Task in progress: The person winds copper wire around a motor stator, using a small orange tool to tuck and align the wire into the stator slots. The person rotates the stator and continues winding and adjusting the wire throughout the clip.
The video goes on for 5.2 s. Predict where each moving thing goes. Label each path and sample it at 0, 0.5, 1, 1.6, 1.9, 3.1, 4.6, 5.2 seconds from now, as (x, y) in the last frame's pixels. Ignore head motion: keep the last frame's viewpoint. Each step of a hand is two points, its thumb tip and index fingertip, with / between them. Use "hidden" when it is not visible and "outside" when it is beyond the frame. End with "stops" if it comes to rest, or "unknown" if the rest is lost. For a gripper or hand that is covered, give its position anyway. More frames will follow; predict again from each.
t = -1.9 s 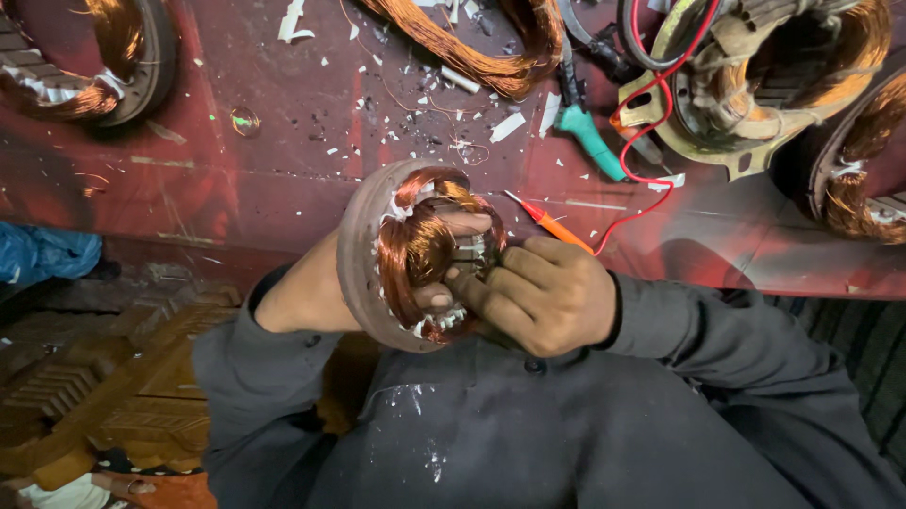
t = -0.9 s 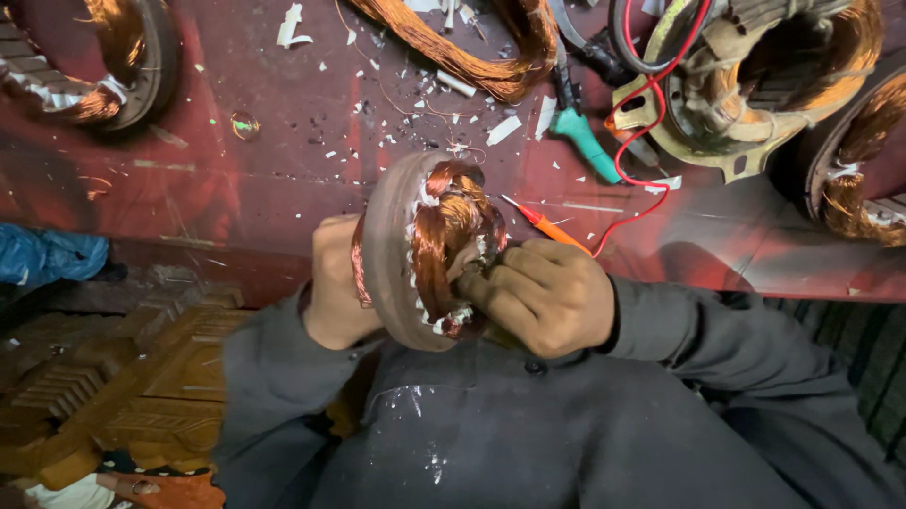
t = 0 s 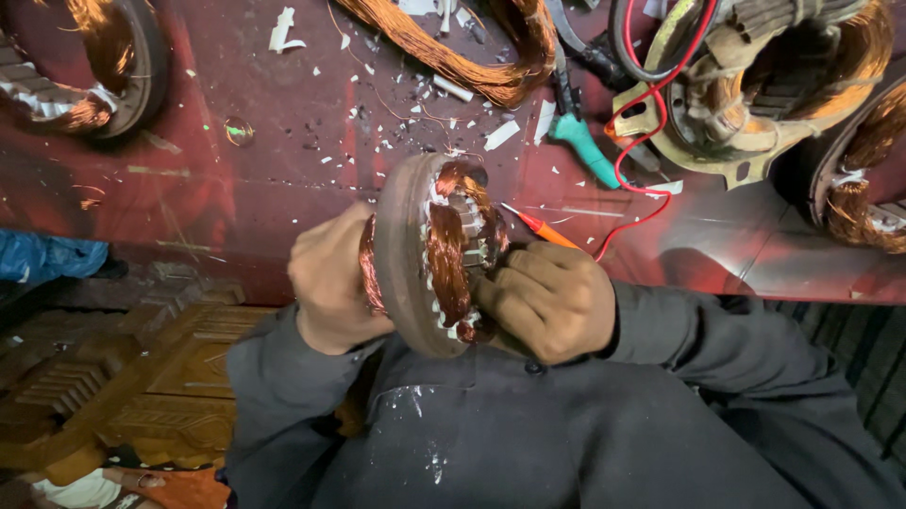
small gray stator with copper windings: (432, 254) (440, 235) (439, 238) (427, 255) (422, 255) (414, 258) (500, 167) (513, 166)
left hand: (429, 257)/(393, 219) (377, 269)/(364, 242) (413, 282)/(415, 232) (405, 283)/(396, 255) (416, 285)/(401, 260) (423, 294)/(413, 260) (383, 305)/(385, 258) (347, 281)/(362, 259)
right hand: (492, 299)/(486, 282) (481, 318)/(496, 262) (475, 319)/(492, 273) (479, 306)/(469, 269) (498, 325)/(478, 286) (453, 289)/(453, 270) (549, 259)/(598, 180) (550, 264)/(621, 177)

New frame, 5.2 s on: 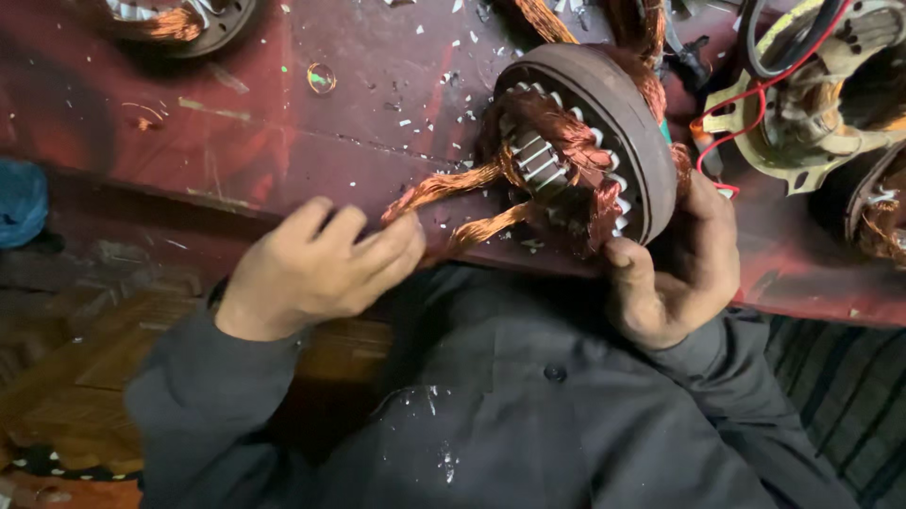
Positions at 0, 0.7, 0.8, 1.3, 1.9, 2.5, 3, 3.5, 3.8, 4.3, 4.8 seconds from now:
small gray stator with copper windings: (583, 150) (588, 140) (570, 159) (481, 216) (468, 218) (460, 218) (466, 216) (471, 215) (475, 222) (470, 221) (475, 212)
left hand: (389, 253)/(412, 230) (438, 268)/(443, 216) (447, 281)/(438, 221) (454, 220)/(442, 175) (458, 210)/(434, 170) (464, 222)/(431, 170) (469, 216)/(432, 164) (445, 212)/(421, 173) (476, 259)/(479, 212) (457, 245)/(453, 206) (415, 235)/(436, 194)
right hand: (614, 245)/(685, 170) (622, 248)/(678, 171) (592, 268)/(665, 179) (482, 328)/(532, 265) (555, 258)/(591, 194) (500, 218)/(514, 193) (546, 215)/(536, 150) (552, 194)/(523, 148) (557, 194)/(520, 147) (551, 196)/(523, 152) (552, 196)/(526, 159)

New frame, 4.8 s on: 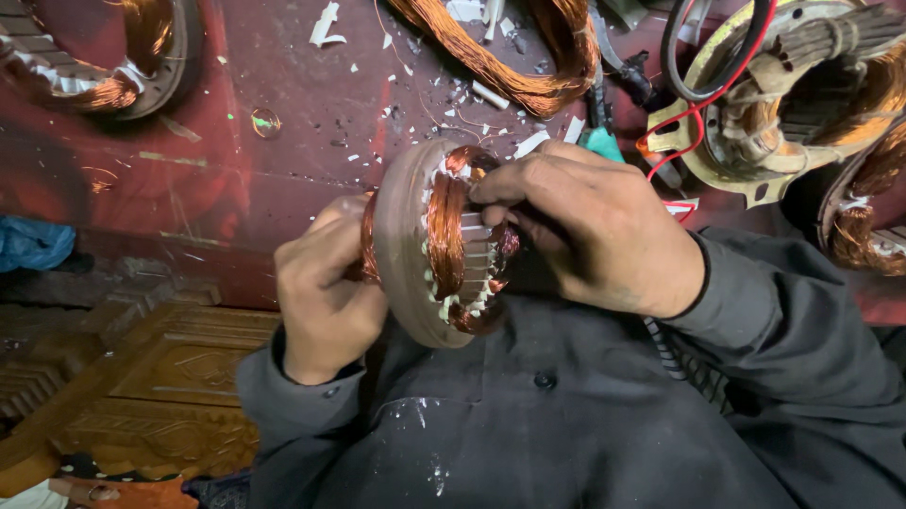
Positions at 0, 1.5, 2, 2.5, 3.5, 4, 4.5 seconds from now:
small gray stator with copper windings: (437, 242) (467, 235) (489, 240) (454, 256) (483, 222) (473, 221) (472, 221)
left hand: (381, 265)/(397, 225) (365, 212)/(364, 218) (318, 226)/(315, 224) (380, 234)/(366, 157) (472, 165)/(474, 115) (450, 160)/(461, 113) (461, 171)/(451, 112)
right hand: (517, 220)/(482, 190) (531, 234)/(500, 185) (563, 242)/(524, 189) (517, 234)/(521, 192) (526, 198)/(540, 151) (507, 202)/(531, 185) (529, 231)/(531, 203)

